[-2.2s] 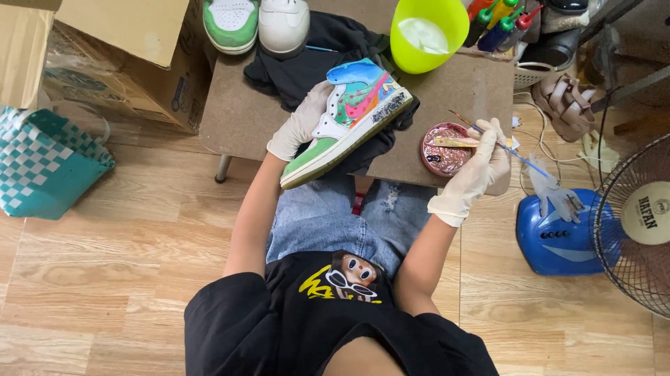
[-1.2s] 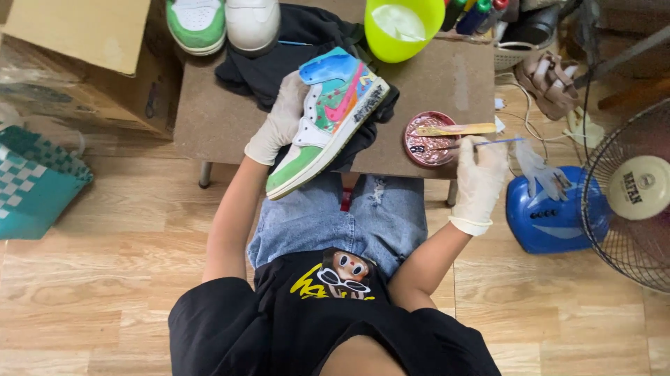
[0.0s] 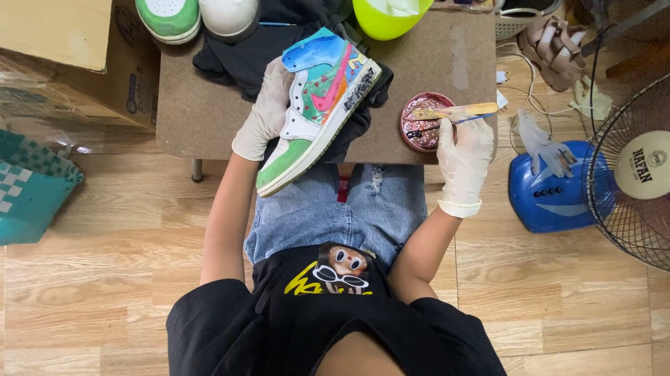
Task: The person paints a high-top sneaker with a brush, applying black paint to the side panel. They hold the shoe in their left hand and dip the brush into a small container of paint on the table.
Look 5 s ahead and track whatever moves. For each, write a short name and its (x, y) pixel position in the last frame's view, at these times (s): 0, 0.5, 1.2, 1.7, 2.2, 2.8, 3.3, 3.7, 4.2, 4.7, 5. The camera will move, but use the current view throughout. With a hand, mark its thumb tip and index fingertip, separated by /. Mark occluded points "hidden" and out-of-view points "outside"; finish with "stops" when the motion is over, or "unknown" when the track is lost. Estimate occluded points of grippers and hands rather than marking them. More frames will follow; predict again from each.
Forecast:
thin blue-handled paintbrush: (450, 124) (450, 124) (457, 124) (465, 124) (468, 124) (469, 126) (461, 124) (457, 123) (452, 122) (460, 123) (465, 123)
right hand: (445, 120)/(447, 118) (445, 118)/(448, 119) (451, 119)/(453, 117) (462, 120)/(459, 113) (464, 119)/(456, 115) (468, 118)/(458, 121) (453, 121)/(445, 125) (447, 123)/(440, 127) (441, 120)/(441, 118) (453, 121)/(450, 115) (459, 120)/(448, 119)

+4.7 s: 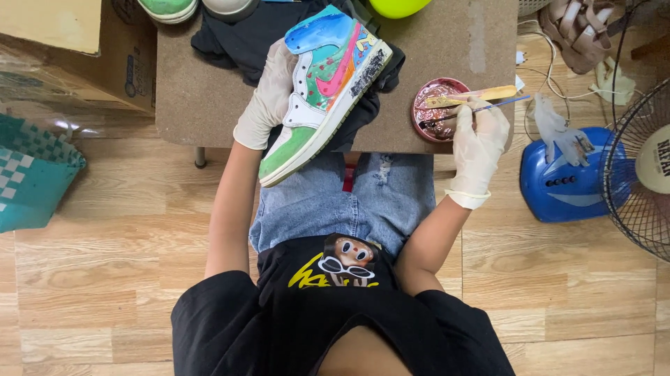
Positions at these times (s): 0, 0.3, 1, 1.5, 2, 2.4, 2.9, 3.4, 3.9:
thin blue-handled paintbrush: (474, 110) (480, 110) (492, 113) (470, 104) (453, 98) (436, 99) (422, 103) (418, 105) (411, 108)
left hand: (317, 93)/(307, 37) (316, 93)/(307, 38) (315, 93)/(308, 37) (314, 91)/(317, 37) (315, 93)/(320, 39) (314, 93)/(322, 41) (322, 93)/(325, 45) (314, 94)/(316, 43) (322, 85)/(322, 47)
right hand: (468, 108)/(464, 101) (474, 107)/(462, 106) (483, 110)/(473, 109) (476, 101)/(458, 99) (461, 97)/(447, 92) (433, 95)/(418, 87) (412, 101)/(398, 97) (410, 102)/(396, 95) (399, 105)/(386, 98)

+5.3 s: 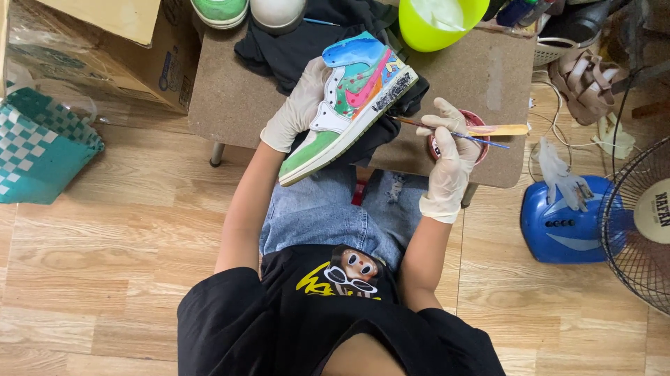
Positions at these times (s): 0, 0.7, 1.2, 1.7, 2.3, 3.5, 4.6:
thin blue-handled paintbrush: (448, 132) (442, 130) (442, 130) (450, 132) (438, 131) (434, 135) (432, 138)
right hand: (439, 128)/(428, 121) (430, 125)/(414, 127) (430, 126)/(416, 124) (439, 126)/(427, 121) (426, 125)/(416, 119) (425, 127)/(412, 119) (422, 129)/(409, 121)

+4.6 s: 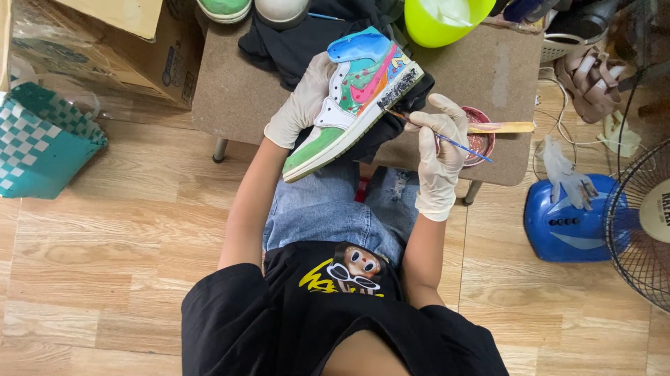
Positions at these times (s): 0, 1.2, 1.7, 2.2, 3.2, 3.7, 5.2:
thin blue-handled paintbrush: (437, 135) (439, 131) (442, 132) (444, 127) (442, 129) (447, 127) (460, 112)
left hand: (360, 89)/(364, 62) (362, 90)/(364, 61) (361, 91)/(365, 60) (358, 77)/(364, 65) (355, 82)/(363, 65) (361, 90)/(365, 65) (340, 67)/(350, 58)
right hand: (427, 125)/(414, 117) (428, 121)/(418, 111) (431, 122)/(419, 112) (433, 117)/(422, 112) (431, 117)/(419, 113) (438, 116)/(425, 114) (450, 100)/(438, 99)

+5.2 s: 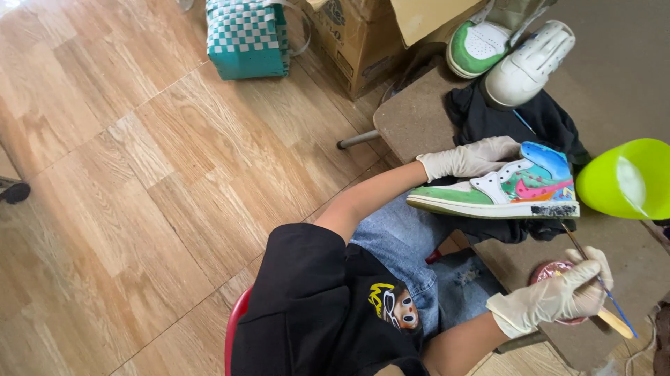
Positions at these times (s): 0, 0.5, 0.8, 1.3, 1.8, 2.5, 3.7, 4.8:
thin blue-handled paintbrush: (599, 279) (593, 279) (602, 290) (578, 274) (577, 275) (574, 271) (582, 271) (574, 263)
left hand: (520, 168)/(527, 168) (514, 170)/(522, 167) (509, 170)/(523, 164) (510, 174)/(517, 171) (509, 176)/(514, 173) (510, 176)/(514, 171) (510, 179)/(516, 172) (508, 178)/(524, 166)
right hand: (599, 263)/(585, 254) (595, 264)/(584, 255) (601, 274)/(590, 263) (575, 258)/(565, 247) (573, 258)/(565, 245) (571, 255)/(562, 242) (580, 249)/(571, 242) (571, 246)/(561, 237)

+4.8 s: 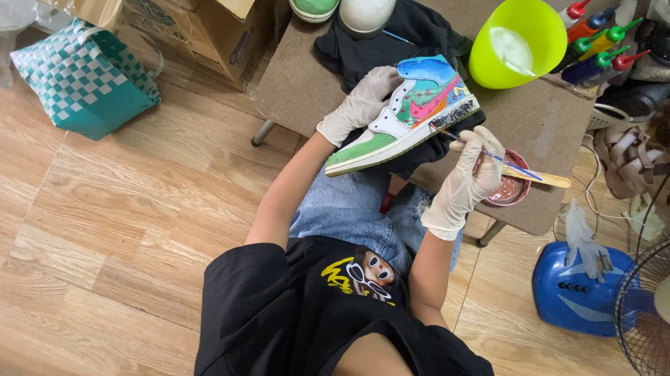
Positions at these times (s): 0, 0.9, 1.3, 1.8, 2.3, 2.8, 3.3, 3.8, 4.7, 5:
thin blue-handled paintbrush: (486, 153) (485, 151) (497, 157) (524, 167) (537, 190) (539, 188) (531, 186) (522, 180) (545, 190) (555, 184)
right hand: (477, 139)/(466, 134) (478, 140)/(464, 136) (487, 142)/(469, 140) (523, 155)/(507, 150) (533, 185)/(521, 193) (535, 184)/(518, 186) (527, 181)/(521, 183) (515, 175)/(520, 186) (547, 186)/(530, 186) (555, 176)/(541, 166)

